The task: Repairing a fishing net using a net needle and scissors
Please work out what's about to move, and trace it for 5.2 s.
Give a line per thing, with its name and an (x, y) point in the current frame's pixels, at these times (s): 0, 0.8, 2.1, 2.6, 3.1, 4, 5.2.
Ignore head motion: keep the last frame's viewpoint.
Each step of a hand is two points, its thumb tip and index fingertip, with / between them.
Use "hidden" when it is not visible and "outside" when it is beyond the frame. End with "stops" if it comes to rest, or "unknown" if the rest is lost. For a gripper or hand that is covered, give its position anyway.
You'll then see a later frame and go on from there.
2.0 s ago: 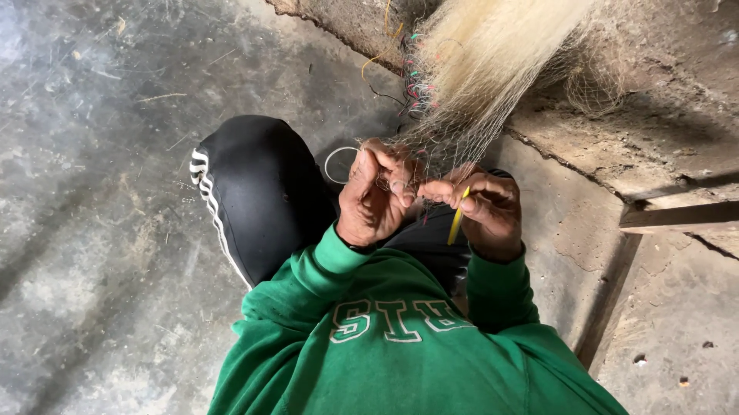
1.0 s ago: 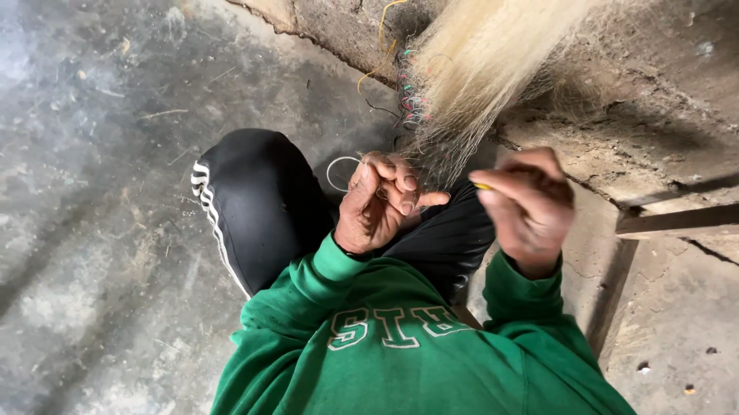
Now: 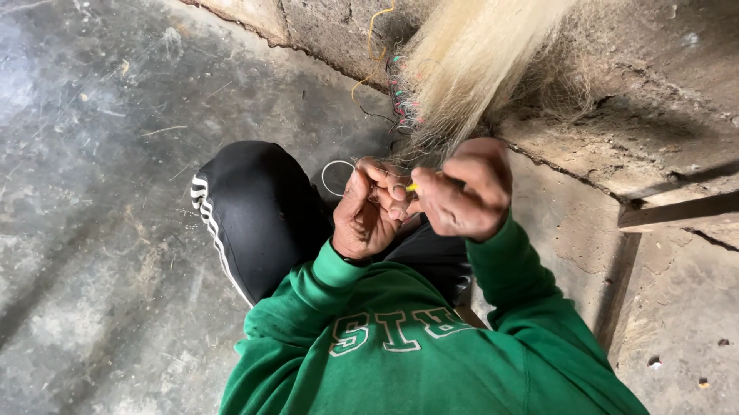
yellow net needle: (416, 188) (370, 278) (432, 184) (434, 200) (502, 291) (422, 272) hidden
pale fishing net with rings: (471, 74) (465, 79) (456, 80) (457, 80) (457, 78) (459, 85) (454, 80)
left hand: (360, 177)/(380, 177) (414, 210)/(387, 187) (429, 228)/(397, 197) (409, 204)/(397, 193) (402, 191)/(397, 186) (380, 191)/(385, 185) (423, 212)/(386, 191)
right hand: (424, 183)/(413, 181) (380, 273)/(351, 269) (428, 184)/(434, 187) (421, 196)/(433, 199) (481, 260)/(483, 264) (412, 266)/(396, 259) (433, 179)/(417, 169)

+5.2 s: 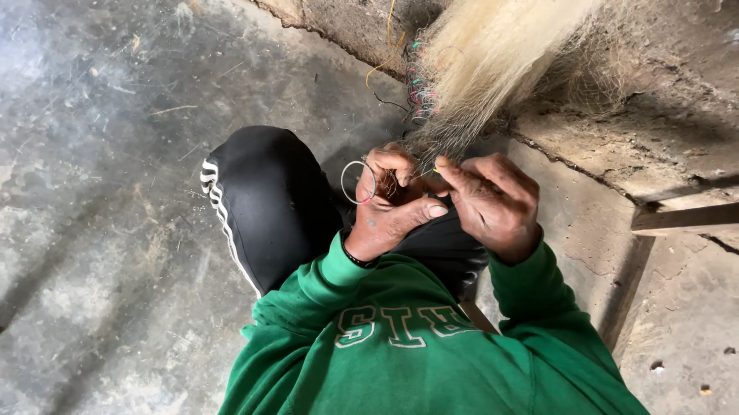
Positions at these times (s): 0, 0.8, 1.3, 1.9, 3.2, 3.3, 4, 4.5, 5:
yellow net needle: hidden (442, 171) (528, 172) (570, 156) (455, 191) (453, 192) (567, 273) (497, 392) (442, 234)
left hand: (441, 207)/(403, 184) (407, 144)/(428, 159) (429, 168)/(426, 169) (412, 175)/(410, 171) (406, 195)/(410, 166) (407, 195)/(412, 165) (420, 200)/(412, 185) (448, 207)/(417, 196) (424, 183)/(423, 196)
right hand: (453, 173)/(437, 162) (437, 169)/(437, 161) (578, 174)/(551, 162) (544, 146)/(548, 140) (451, 193)/(463, 190) (448, 194)/(463, 187) (612, 287)/(602, 293) (499, 388)/(476, 400) (462, 237)/(442, 230)

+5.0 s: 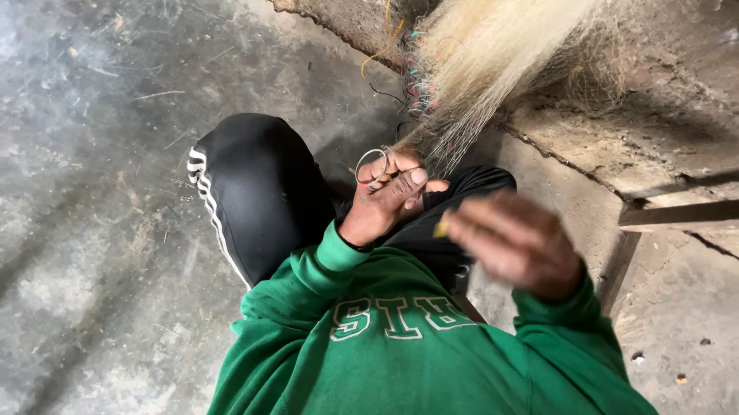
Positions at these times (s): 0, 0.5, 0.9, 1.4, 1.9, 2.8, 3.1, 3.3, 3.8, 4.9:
yellow net needle: (442, 229) (462, 175) (454, 178) (590, 216) (511, 181) (424, 232) (420, 232) (441, 235) (452, 181) (441, 204)
left hand: (423, 177)/(422, 190) (421, 172)/(426, 188) (421, 168)/(429, 178) (420, 172)/(411, 175) (428, 180)/(415, 182) (434, 180)/(409, 171) (423, 168)/(409, 171) (417, 170)/(413, 176) (412, 170)/(417, 180) (418, 165)/(423, 177)
right hand: (462, 233)/(442, 225) (457, 169)/(456, 172) (445, 185)/(445, 168) (643, 228)/(616, 218) (489, 183)/(494, 176) (415, 229)/(415, 194) (416, 231)/(416, 198) (434, 238)/(432, 199) (461, 180)/(459, 185) (451, 211)/(444, 208)

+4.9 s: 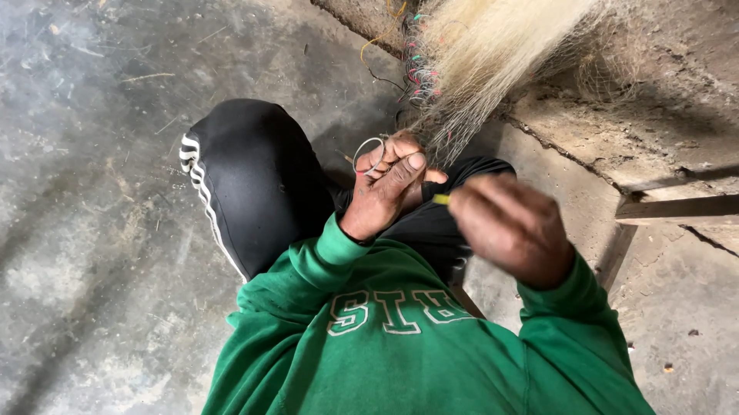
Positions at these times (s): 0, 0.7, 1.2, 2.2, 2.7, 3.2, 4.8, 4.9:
yellow net needle: (445, 199) (451, 169) (452, 174) (619, 201) (429, 258) (459, 182) hidden (691, 292)
left hand: (420, 159)/(426, 170) (421, 160)/(430, 169) (430, 161)/(434, 169) (413, 158)/(419, 162) (450, 204)/(437, 184) (436, 191)/(423, 179) (442, 180)/(416, 181) (440, 173)/(410, 176)
right hand: (455, 208)/(448, 204) (454, 162)/(457, 169) (442, 176)/(457, 160) (592, 199)/(594, 189) (414, 294)/(406, 235) (473, 177)/(470, 184) unknown

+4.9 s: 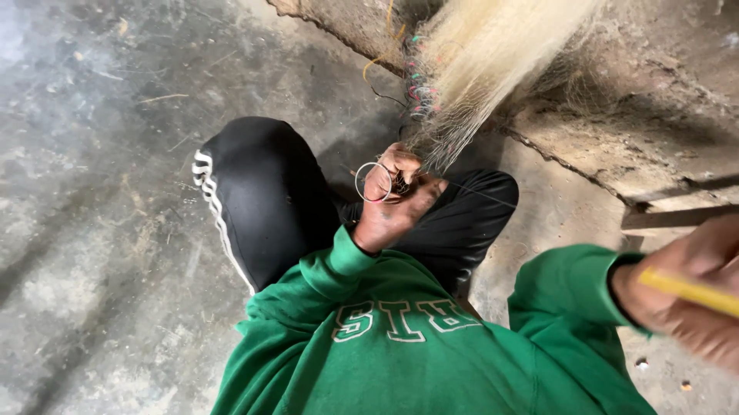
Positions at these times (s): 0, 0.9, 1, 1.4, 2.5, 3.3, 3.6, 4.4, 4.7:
yellow net needle: (695, 293) (386, 203) (381, 194) (358, 185) (362, 186) (355, 189) (360, 191) stops
pale fishing net with rings: (480, 67) (493, 62) (492, 61) (481, 58) (487, 53) (480, 49) (481, 51) stops
blue-handled scissors: hidden hidden hidden hidden hidden (436, 198) (435, 195) (444, 181) (444, 181)
left hand: (443, 181)/(413, 184) (371, 174)/(410, 161) (389, 168)/(412, 161) (357, 156)/(382, 161) (369, 154)/(391, 155) (360, 157)/(387, 167) (360, 162)/(382, 167) (374, 160)/(386, 153) (371, 163)/(387, 156)
right hand: outside/(738, 325) (393, 223)/(393, 219) (391, 220)/(390, 213) (396, 189)/(397, 193) (397, 202)/(399, 193) (429, 213)/(438, 185) (431, 204)/(434, 187) (439, 189)/(452, 165) (445, 189)/(454, 167)

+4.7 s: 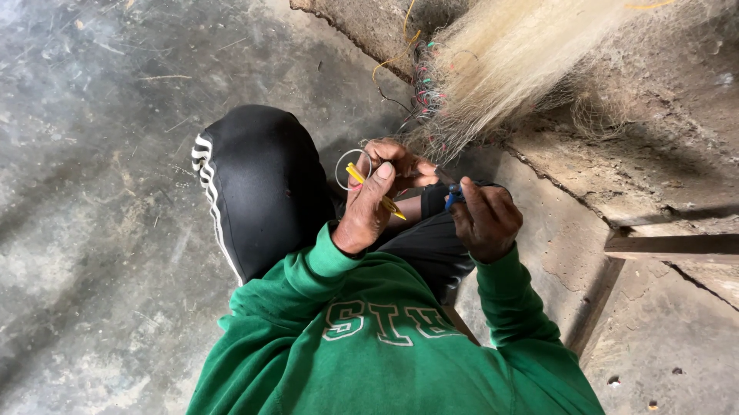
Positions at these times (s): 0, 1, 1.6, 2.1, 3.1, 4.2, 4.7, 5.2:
yellow net needle: (375, 193) (374, 190) (374, 194) (386, 175) (411, 200) (432, 205) stops
pale fishing net with rings: (502, 67) (543, 89) (531, 98) (530, 108) (524, 89) (543, 82) (528, 86) (524, 86)
blue-handled scissors: (451, 190) (372, 193) (397, 197) (397, 197) (397, 197) (397, 197) hidden hidden
left hand: (387, 165)/(402, 160) (356, 148)/(393, 134) (362, 153)/(398, 141) (391, 150)/(406, 143) (453, 213)/(467, 184) (380, 185)/(406, 171) (341, 136)/(379, 126) (410, 141)/(426, 155)
right hand: (453, 198)/(463, 177) (378, 190)/(381, 183) (492, 162)/(470, 139) (571, 211)/(568, 182) (522, 200)/(505, 160) (486, 164)/(458, 153) (570, 164)/(555, 144) (465, 208)/(450, 196)

